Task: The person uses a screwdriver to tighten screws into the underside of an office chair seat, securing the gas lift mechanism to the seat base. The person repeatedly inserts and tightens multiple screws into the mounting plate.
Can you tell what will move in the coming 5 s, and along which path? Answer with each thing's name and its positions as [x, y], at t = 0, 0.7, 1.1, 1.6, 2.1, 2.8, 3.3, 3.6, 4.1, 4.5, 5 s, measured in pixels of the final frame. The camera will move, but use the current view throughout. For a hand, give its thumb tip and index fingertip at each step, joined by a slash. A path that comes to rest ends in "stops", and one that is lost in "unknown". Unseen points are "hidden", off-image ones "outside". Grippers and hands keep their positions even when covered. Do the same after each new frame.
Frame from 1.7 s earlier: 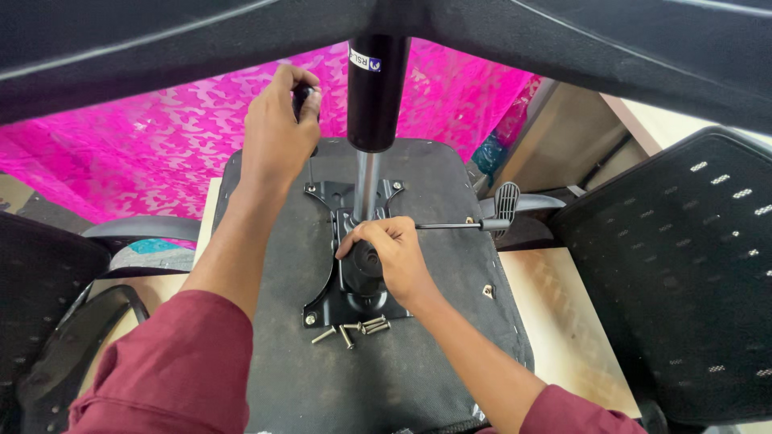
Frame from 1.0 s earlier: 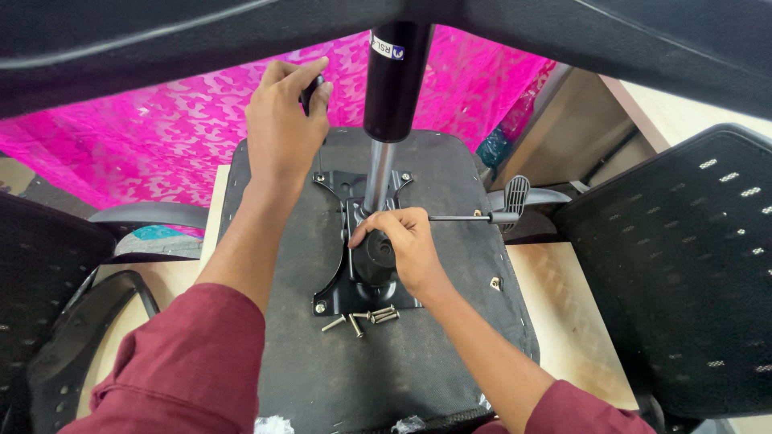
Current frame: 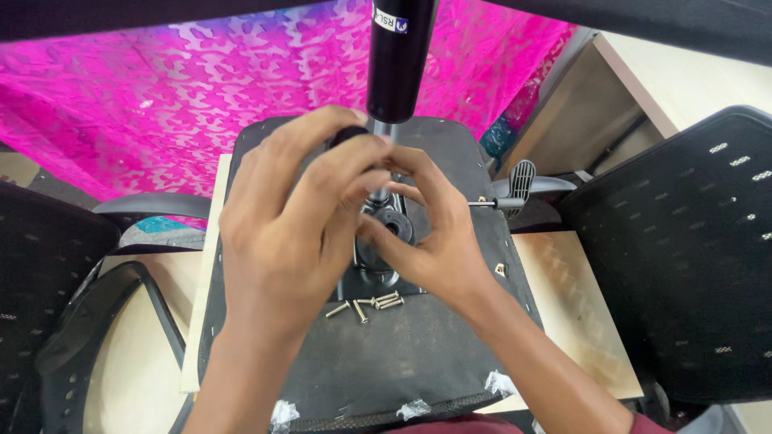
black-handled screwdriver: [352, 147] [547, 180] [536, 220] [543, 229] [613, 229] [634, 268] [643, 292] [622, 298] [626, 302] [622, 310] [622, 317]
silver screw: hidden hidden hidden hidden [526, 341] [544, 348] [536, 349] stops
left hand: [377, 170]/[374, 138] [386, 316]/[378, 295] [398, 312]/[390, 294] [420, 298]/[414, 293] [530, 351]/[519, 335] [541, 361]/[541, 347] [537, 359]/[535, 347] stops
right hand: [360, 223]/[377, 146] [537, 171]/[568, 144] [522, 216]/[547, 200] [532, 223]/[557, 201] [602, 219]/[683, 175] [625, 248]/[696, 207] [649, 257]/[712, 225] [618, 268]/[678, 234] [618, 274]/[681, 246] [649, 280]/[677, 248] [640, 278]/[661, 264]

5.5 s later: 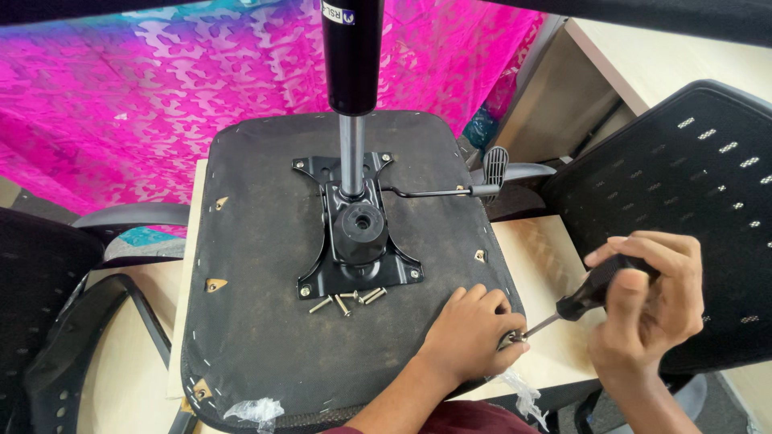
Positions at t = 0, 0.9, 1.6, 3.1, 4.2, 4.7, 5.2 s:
right hand: [625, 255]/[619, 242] [604, 252]/[619, 242] [607, 259]/[627, 249] [631, 264]/[632, 244] [630, 264]/[637, 246] [646, 265]/[644, 246] [613, 260]/[631, 246]

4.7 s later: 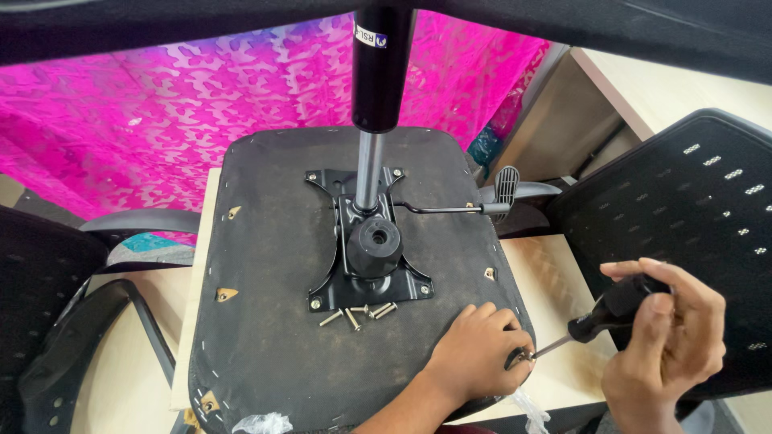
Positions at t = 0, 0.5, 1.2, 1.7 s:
left hand: [529, 366]/[526, 360] [524, 364]/[525, 359] [590, 364]/[561, 310] [609, 347]/[594, 311]
right hand: [656, 284]/[653, 265] [623, 278]/[640, 265] [645, 285]/[643, 272] [633, 285]/[648, 268]

